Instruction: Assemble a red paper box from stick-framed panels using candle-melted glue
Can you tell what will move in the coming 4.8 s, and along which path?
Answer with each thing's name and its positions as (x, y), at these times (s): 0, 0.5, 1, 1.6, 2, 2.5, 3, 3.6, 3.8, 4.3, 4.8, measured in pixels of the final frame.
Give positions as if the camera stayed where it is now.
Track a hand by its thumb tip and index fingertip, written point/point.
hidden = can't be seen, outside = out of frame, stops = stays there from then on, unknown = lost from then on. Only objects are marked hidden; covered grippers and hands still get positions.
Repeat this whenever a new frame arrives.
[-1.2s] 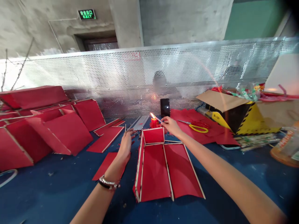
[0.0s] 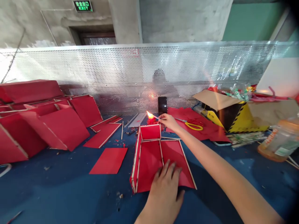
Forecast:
partly assembled red paper box with stick frame: (157, 159) (151, 166) (142, 170) (141, 168) (145, 165) (143, 166) (138, 161) (138, 156) (139, 155) (135, 155) (134, 155)
translucent glue stick: (156, 118) (158, 118) (158, 118) (170, 124) (176, 128) (179, 138) (179, 140) (177, 141) (177, 147) (172, 163) (169, 160)
left hand: (182, 187)/(183, 169) (157, 200)/(174, 186) outside/(149, 185) (144, 209)/(154, 182) (152, 209)/(156, 184) (126, 195)/(135, 179) (111, 172)/(102, 157) (112, 171)/(112, 158) (132, 173)/(135, 164) (156, 156)/(156, 159) (152, 163)/(155, 163)
right hand: (159, 121)/(159, 119) (160, 120)/(160, 119) (161, 119)/(159, 120) (160, 137)/(165, 130) (167, 140)/(173, 135) (168, 152)/(174, 146) (168, 152)/(174, 148) (182, 146)/(177, 144) (186, 160)/(180, 154) (178, 171)/(174, 171) (172, 170)/(170, 169)

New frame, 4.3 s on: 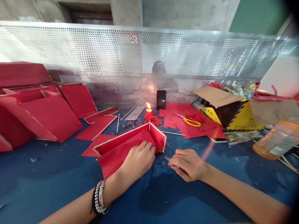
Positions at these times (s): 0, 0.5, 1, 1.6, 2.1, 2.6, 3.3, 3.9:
translucent glue stick: (168, 159) (165, 156) (164, 157) (169, 154) (166, 156) (169, 152) (186, 122) (171, 136)
left hand: (152, 152)/(152, 154) (147, 158)/(151, 158) (148, 158)/(151, 158) (146, 158)/(151, 159) (147, 158)/(151, 159) (147, 159)/(150, 159) (147, 157)/(151, 157) (148, 157)/(151, 158)
right hand: (175, 168)/(170, 167) (168, 166)/(165, 165) (165, 166)/(163, 163) (166, 157)/(164, 155) (168, 157)/(160, 157) (167, 152)/(172, 153) (189, 124)/(189, 123) (170, 150)/(168, 145)

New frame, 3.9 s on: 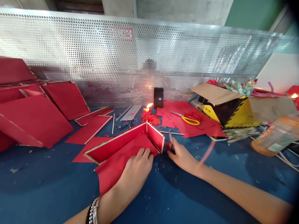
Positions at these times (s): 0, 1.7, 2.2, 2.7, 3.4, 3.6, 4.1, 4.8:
partly assembled red paper box with stick frame: (125, 152) (125, 157) (130, 169) (138, 188) (141, 188) (144, 190) (151, 199) (152, 197)
translucent glue stick: (171, 137) (181, 132) (191, 138) (176, 137) (176, 139) (177, 137) (179, 136) (178, 133)
left hand: (147, 160)/(151, 161) (97, 175)/(96, 169) unknown
right hand: (170, 152)/(168, 147) (174, 144)/(176, 141) (178, 148)/(184, 151) (166, 154)/(175, 153) (167, 152)/(178, 155) (168, 149)/(181, 154) (171, 149)/(183, 155) (171, 146)/(183, 152)

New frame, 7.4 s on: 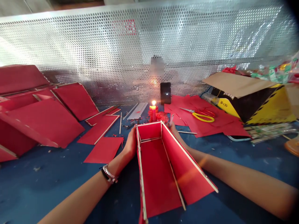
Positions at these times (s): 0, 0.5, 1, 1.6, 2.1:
partly assembled red paper box with stick frame: (161, 167) (155, 171) (156, 174) (156, 178) (153, 177)
translucent glue stick: hidden (169, 124) (189, 125) (152, 149) (162, 147)

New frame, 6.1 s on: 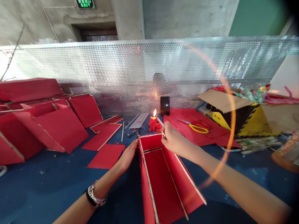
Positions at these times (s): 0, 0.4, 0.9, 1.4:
translucent glue stick: (160, 122) (160, 121) (162, 121) (164, 118)
left hand: (138, 138)/(143, 138) (139, 141)/(144, 145) (141, 142)/(143, 145) (141, 148)/(143, 142)

